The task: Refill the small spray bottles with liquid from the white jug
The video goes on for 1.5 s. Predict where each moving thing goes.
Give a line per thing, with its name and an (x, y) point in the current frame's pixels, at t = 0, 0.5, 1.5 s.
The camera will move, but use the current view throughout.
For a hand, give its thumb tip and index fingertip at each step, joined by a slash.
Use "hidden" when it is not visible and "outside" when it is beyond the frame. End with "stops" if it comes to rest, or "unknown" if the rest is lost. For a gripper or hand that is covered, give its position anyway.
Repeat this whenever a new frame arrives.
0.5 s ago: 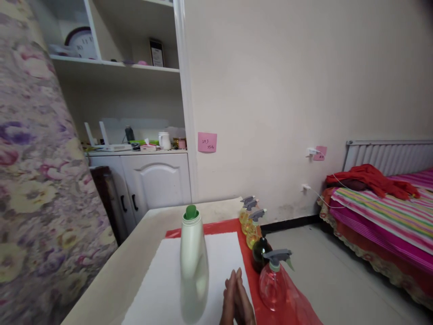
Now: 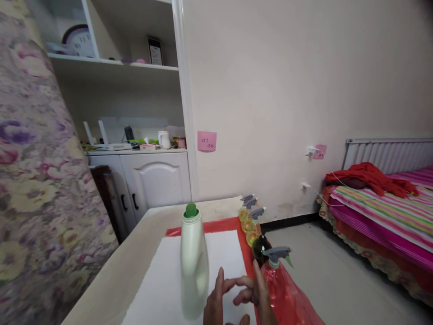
right hand: (236, 312)/(248, 264) (246, 291)/(266, 248) (253, 290)/(268, 240)

